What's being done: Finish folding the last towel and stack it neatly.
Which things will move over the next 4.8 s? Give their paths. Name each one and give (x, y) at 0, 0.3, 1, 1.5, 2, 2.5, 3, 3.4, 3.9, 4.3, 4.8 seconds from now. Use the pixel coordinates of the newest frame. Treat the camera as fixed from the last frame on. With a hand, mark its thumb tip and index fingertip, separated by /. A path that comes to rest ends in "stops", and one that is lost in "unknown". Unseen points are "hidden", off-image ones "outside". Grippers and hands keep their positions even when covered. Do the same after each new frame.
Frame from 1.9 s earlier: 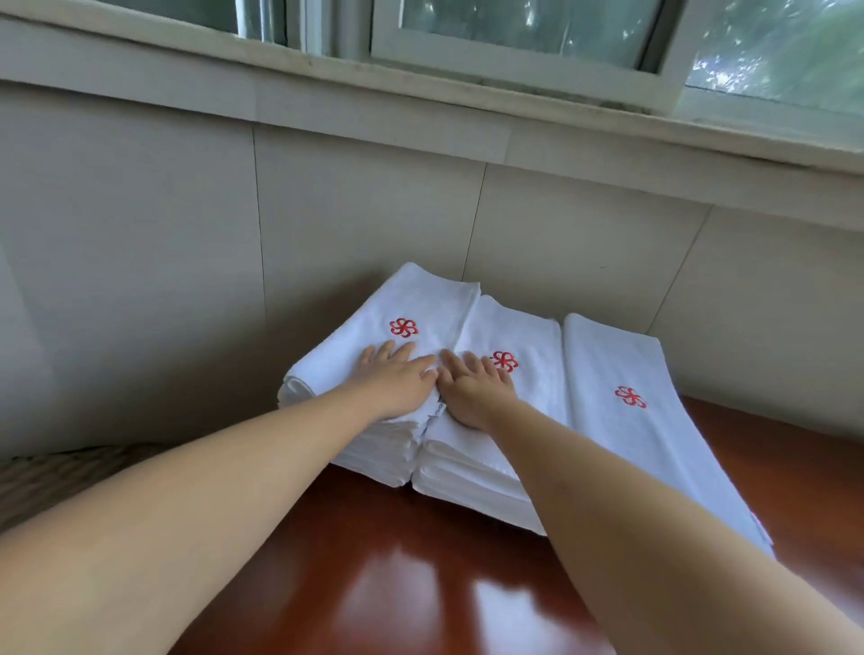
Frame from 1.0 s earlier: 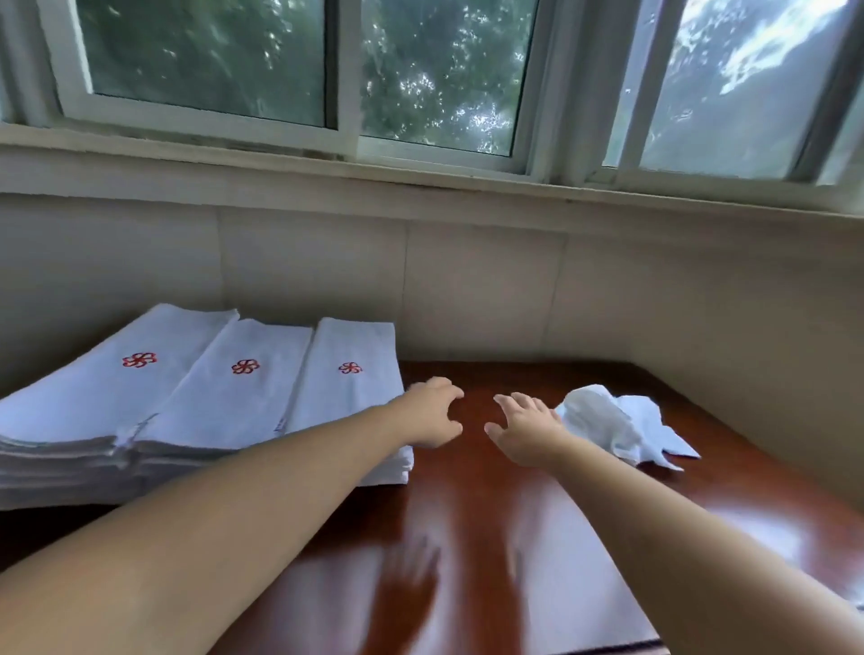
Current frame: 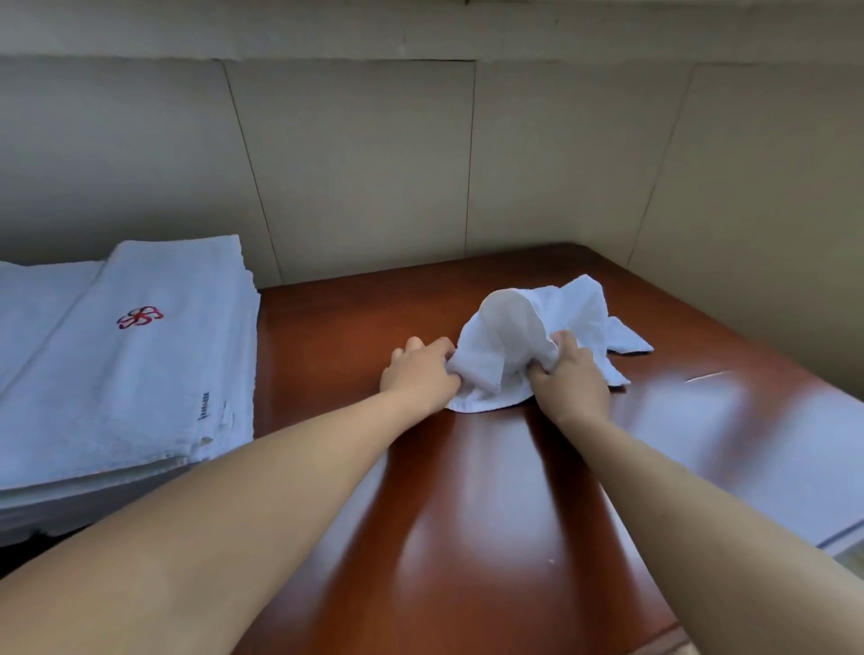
white towel with red flower logo: (527, 343) (511, 368) (412, 343) (353, 285) (377, 473) (380, 538) (308, 510) (355, 526) (346, 525) (320, 536) (261, 325)
left hand: (447, 373)/(454, 364) (428, 416)/(423, 417) (34, 265)/(43, 304) outside (18, 505)/(58, 519) (189, 557)/(209, 546) outside (200, 547)/(151, 584) (191, 501)/(212, 507) (138, 458)/(135, 452) unknown
right hand: (536, 362)/(550, 345) (522, 394)/(534, 378) (520, 247)/(505, 276) outside/(482, 30) (365, 315)/(326, 289) (300, 383)/(347, 411) (395, 383)/(382, 353) (413, 425)/(408, 399) (440, 410)/(424, 386) (438, 415)/(432, 405) (551, 37)/(545, 13)

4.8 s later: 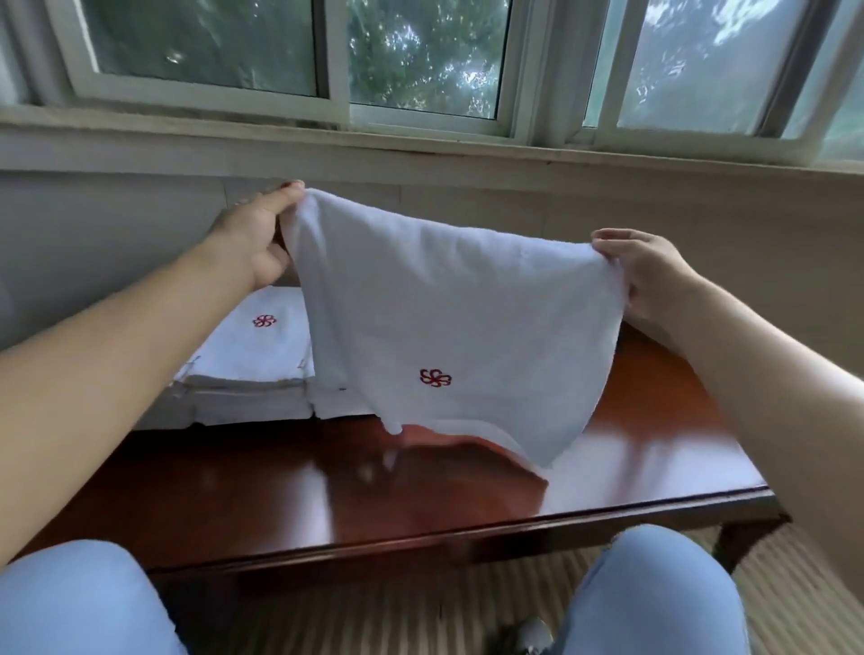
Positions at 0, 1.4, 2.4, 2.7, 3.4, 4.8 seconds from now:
white towel with red flower logo: (456, 324) (424, 354) (418, 378) (510, 371) (527, 386) (547, 387)
left hand: (304, 189)/(300, 189) (275, 282)/(277, 285) (248, 242)/(259, 259) (389, 286)/(387, 299) (478, 361)/(480, 351) (462, 411)/(451, 387)
right hand: (590, 249)/(590, 239) (580, 248)/(571, 247) (602, 231)/(574, 237) (668, 292)/(660, 300) (586, 385)/(577, 376) (662, 449)/(672, 454)

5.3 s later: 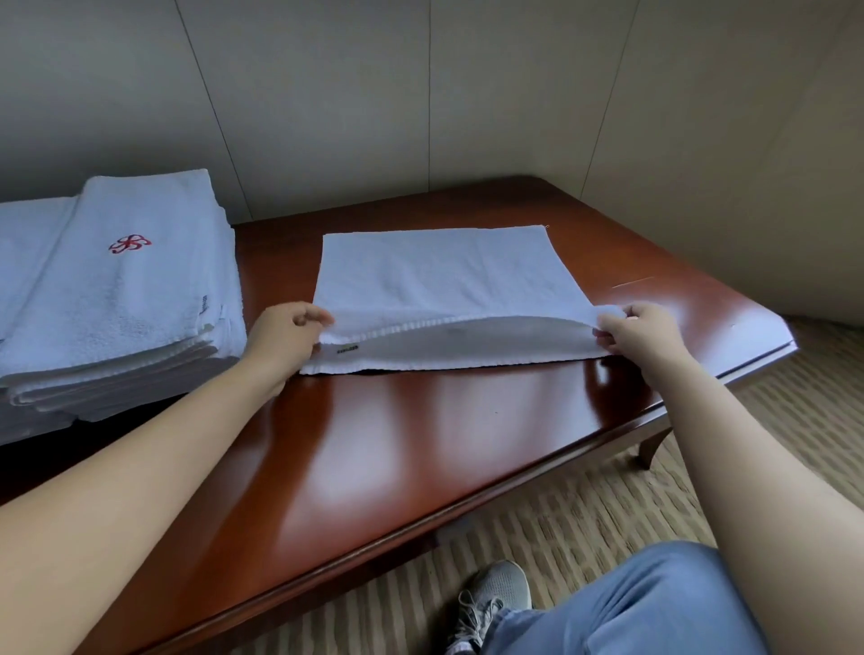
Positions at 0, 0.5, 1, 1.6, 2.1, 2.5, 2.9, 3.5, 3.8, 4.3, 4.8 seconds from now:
white towel with red flower logo: (448, 294) (448, 296) (448, 297) (448, 297) (449, 298) (454, 274) (470, 220) (484, 299) (470, 303) (471, 299) (470, 324)
left hand: (312, 323)/(331, 318) (300, 348)/(331, 345) (304, 346)/(330, 348) (296, 359)/(298, 343) (308, 360)/(306, 358) (302, 280)/(303, 267) (249, 122)/(251, 119) (169, 58)/(194, 59) (306, 197)/(316, 194) (330, 202)/(331, 210) (333, 337)/(327, 347)
right hand: (604, 322)/(605, 327) (616, 344)/(606, 342) (604, 355)/(622, 359) (604, 353)/(622, 355) (604, 356)/(619, 358) (643, 313)/(642, 297) (725, 161)/(705, 144) (806, 37)/(780, 43) (635, 188)/(628, 185) (609, 207)/(609, 207) (615, 342)/(621, 341)

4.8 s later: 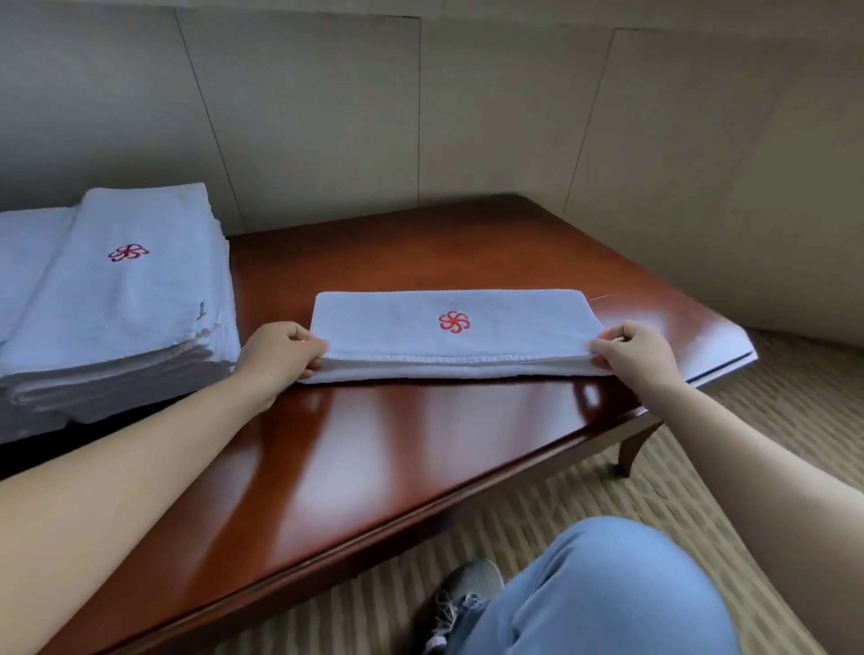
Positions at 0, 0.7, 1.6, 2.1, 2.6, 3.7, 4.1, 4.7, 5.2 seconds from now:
white towel with red flower logo: (454, 332) (453, 336) (449, 334) (449, 334) (449, 334) (449, 334) (502, 338) (518, 328) (459, 255)
left hand: (323, 344)/(317, 353) (316, 358)/(322, 345) (428, 319)/(428, 297) (418, 327)/(405, 304) (399, 326)/(369, 305) (487, 323)/(478, 305) (559, 302)/(566, 295) (564, 279)/(565, 276) (473, 123)/(471, 122)
right hand: (589, 350)/(595, 349) (600, 358)/(601, 353) (444, 321)/(439, 298) (455, 321)/(472, 300) (503, 318)/(522, 300) (546, 322)/(558, 304) (590, 329)/(579, 314) (585, 335)/(597, 351) (600, 184)/(608, 195)

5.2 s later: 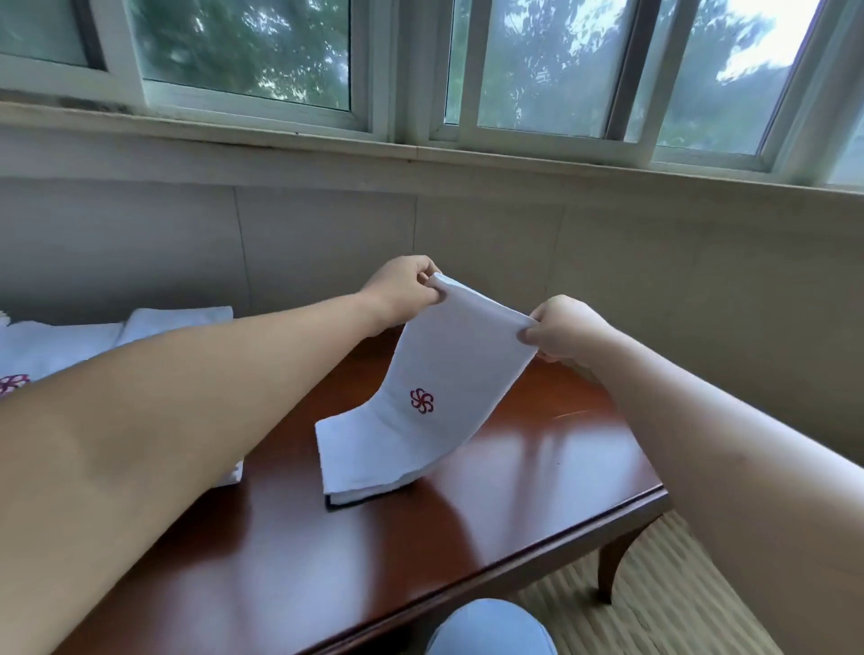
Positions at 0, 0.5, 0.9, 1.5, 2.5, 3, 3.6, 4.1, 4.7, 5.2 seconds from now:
white towel with red flower logo: (424, 394) (272, 345) (4, 371) outside outside (42, 420) outside outside outside outside
left hand: (442, 293)/(441, 292) (206, 142)/(187, 128) outside outside outside (30, 314)/(20, 292) outside outside outside outside
right hand: (534, 338)/(540, 346) (403, 147)/(382, 163) (133, 41)/(111, 32) outside (57, 244)/(49, 250) (92, 306)/(105, 294) (19, 422)/(52, 424) (8, 421)/(26, 419) outside/(4, 435) outside/(21, 379)

